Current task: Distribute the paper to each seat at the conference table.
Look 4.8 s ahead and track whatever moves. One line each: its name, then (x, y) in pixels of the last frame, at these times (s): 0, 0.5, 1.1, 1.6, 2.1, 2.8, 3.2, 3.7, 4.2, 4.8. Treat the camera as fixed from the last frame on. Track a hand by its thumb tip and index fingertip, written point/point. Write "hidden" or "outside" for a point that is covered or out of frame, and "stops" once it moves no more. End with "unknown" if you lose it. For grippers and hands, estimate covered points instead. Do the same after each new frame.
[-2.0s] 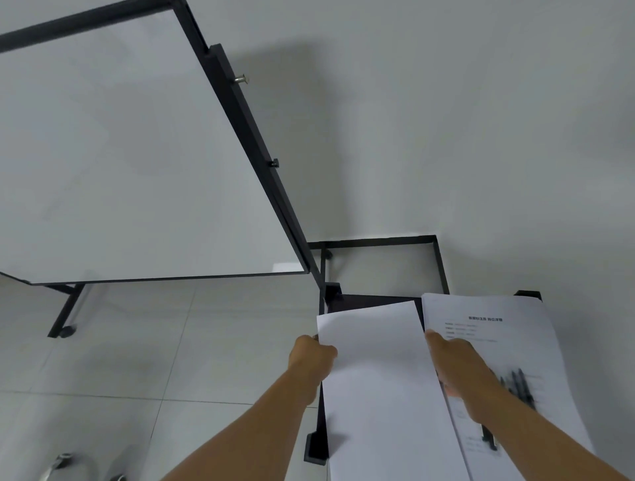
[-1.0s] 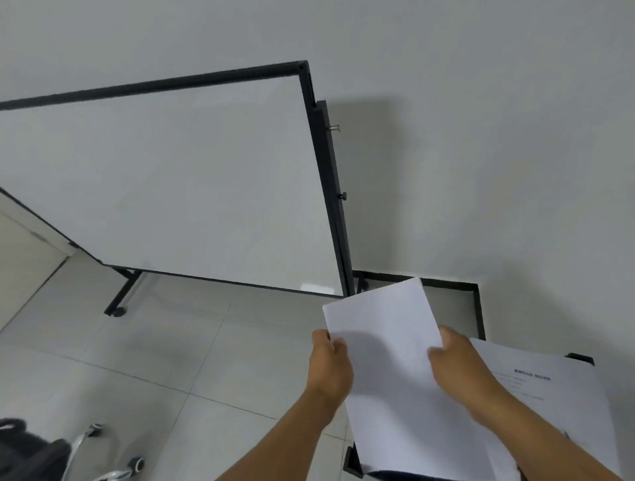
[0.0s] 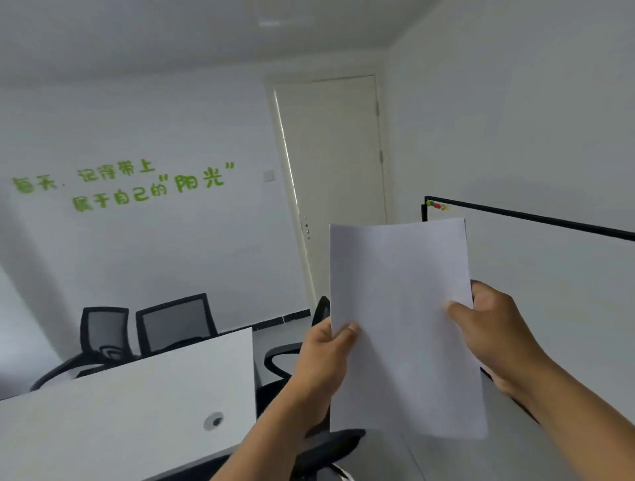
stack of white paper: (403, 327) (301, 284) (309, 254) (270, 271) (241, 282) (242, 340) (241, 360) (237, 370) (231, 377) (229, 366)
left hand: (351, 326)/(366, 329) (265, 298)/(274, 295) (289, 264)/(291, 264) (251, 282)/(256, 281) (227, 295)/(229, 293) (238, 352)/(234, 353) (236, 374)/(233, 375) (231, 383)/(228, 386) (225, 386)/(222, 388) (224, 377)/(222, 380)
right hand: (452, 306)/(436, 303) (331, 268)/(324, 261) (326, 242)/(322, 237) (282, 258)/(277, 254) (250, 271)/(242, 269) (238, 327)/(235, 328) (235, 348)/(238, 347) (233, 358)/(241, 349) (232, 359)/(235, 357) (236, 360)/(233, 354)

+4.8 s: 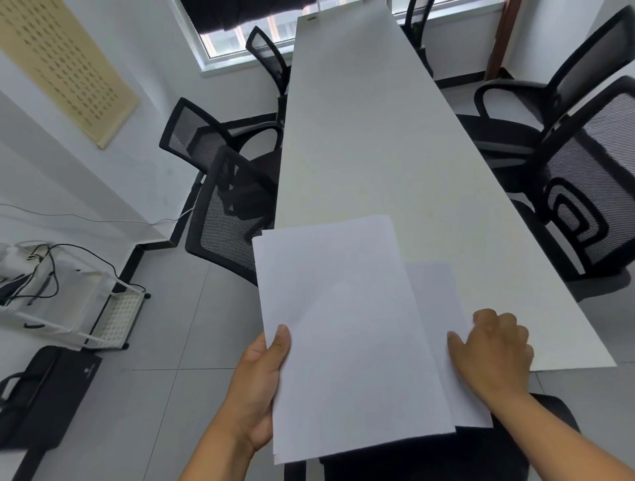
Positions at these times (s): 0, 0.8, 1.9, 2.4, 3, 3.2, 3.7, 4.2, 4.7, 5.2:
stack of white paper: (347, 332) (292, 334) outside outside (30, 83) (54, 71) (145, 114) (234, 154) (288, 172) (296, 158)
white paper sheet: (439, 342) (402, 314) stops
left hand: (288, 328)/(307, 322) (179, 329)/(217, 313) outside outside outside/(18, 66) (33, 53)/(53, 53) (146, 90)/(158, 97) (239, 127)/(249, 133) (294, 145)/(299, 154) (300, 134)/(304, 145)
right hand: (457, 340)/(481, 330) (375, 308)/(352, 281) unknown

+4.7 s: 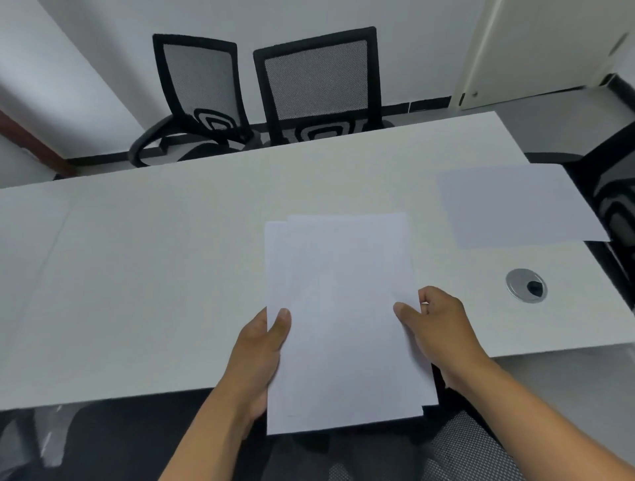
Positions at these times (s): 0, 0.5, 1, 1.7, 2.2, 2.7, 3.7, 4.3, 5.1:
stack of white paper: (342, 319) (299, 314) (279, 315) (223, 326) (84, 468) hidden outside (5, 397) outside
white paper sheet: hidden (405, 314) (399, 313) (394, 263) stops
left hand: (286, 308)/(300, 305) (250, 305)/(265, 305) (221, 310)/(240, 304) (145, 325)/(173, 310) outside/(2, 437) unknown
right hand: (402, 307)/(419, 318) (413, 305)/(423, 316) (407, 306)/(421, 311) (270, 308)/(265, 296) (188, 423)/(170, 407) unknown

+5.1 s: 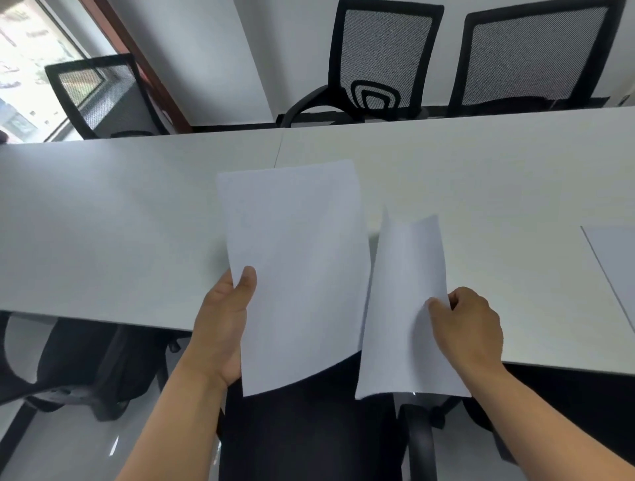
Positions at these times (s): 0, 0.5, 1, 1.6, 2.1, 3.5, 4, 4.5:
stack of white paper: (298, 273) (300, 268) (310, 278) (309, 289) (297, 298) outside outside outside
white paper sheet: (407, 307) (409, 301) (415, 302) (417, 301) (412, 282) (412, 282) hidden hidden
left hand: (251, 267)/(265, 255) (246, 264)/(262, 250) (249, 268)/(268, 254) (246, 280)/(267, 266) (223, 296)/(250, 282) outside outside outside
right hand: (443, 304)/(451, 321) (443, 300)/(450, 314) (441, 300)/(449, 315) (432, 299)/(465, 292) (362, 270)/(342, 280) outside outside outside

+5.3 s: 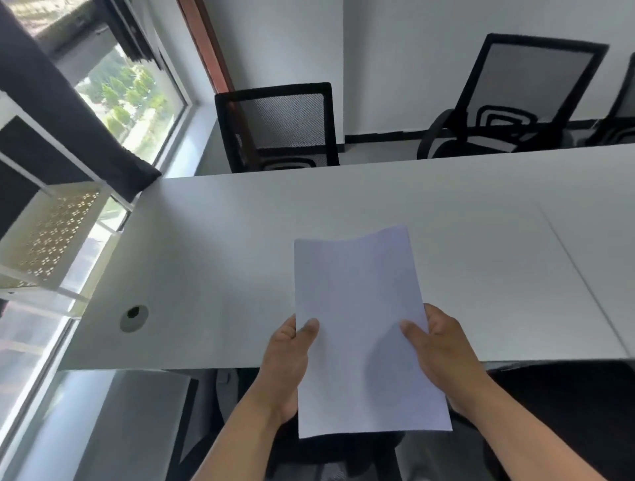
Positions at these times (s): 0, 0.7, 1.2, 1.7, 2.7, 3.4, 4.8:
stack of white paper: (363, 330) (442, 290) (447, 286) (443, 277) (455, 273) (446, 267) (334, 297)
white paper sheet: hidden hidden (462, 301) (499, 303) (508, 311) (498, 295) (498, 295)
left hand: (313, 320)/(326, 311) (395, 282)/(405, 281) (407, 273)/(417, 271) (404, 264)/(413, 263) (409, 263)/(418, 261) (395, 256)/(407, 251) (279, 288)/(294, 289)
right hand: (405, 318)/(395, 316) (480, 277)/(485, 281) (512, 275)/(517, 282) (549, 283)/(552, 290) (544, 296)/(561, 300) (498, 236)/(479, 243) (383, 281)/(406, 301)

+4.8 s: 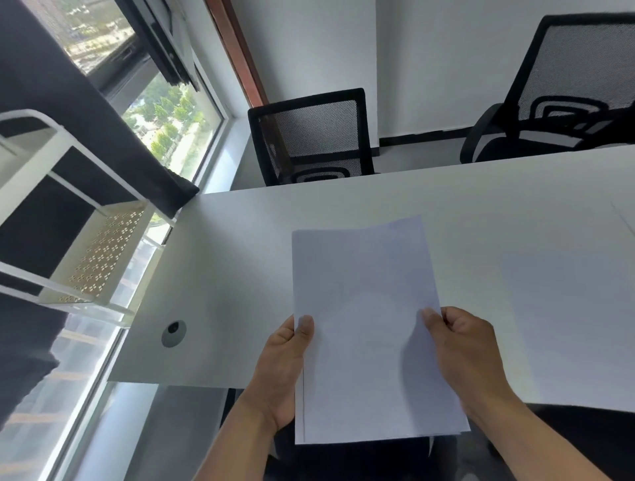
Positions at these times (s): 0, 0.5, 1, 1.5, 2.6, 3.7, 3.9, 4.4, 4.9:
stack of white paper: (369, 329) (326, 332) (262, 341) (253, 329) (264, 330) (349, 259) (546, 228) hidden hidden
white paper sheet: hidden hidden (353, 332) (365, 334) (367, 338) hidden hidden hidden hidden
left hand: (308, 317)/(325, 317) (266, 320)/(286, 319) (225, 328)/(242, 323) (209, 325)/(225, 315) (213, 322)/(231, 314) (239, 227)/(282, 213) (331, 171)/(397, 152) unknown
right hand: (425, 312)/(454, 338) (386, 314)/(408, 344) (389, 325)/(397, 349) (397, 328)/(399, 346) (386, 329)/(389, 343) (433, 219)/(421, 204) outside unknown

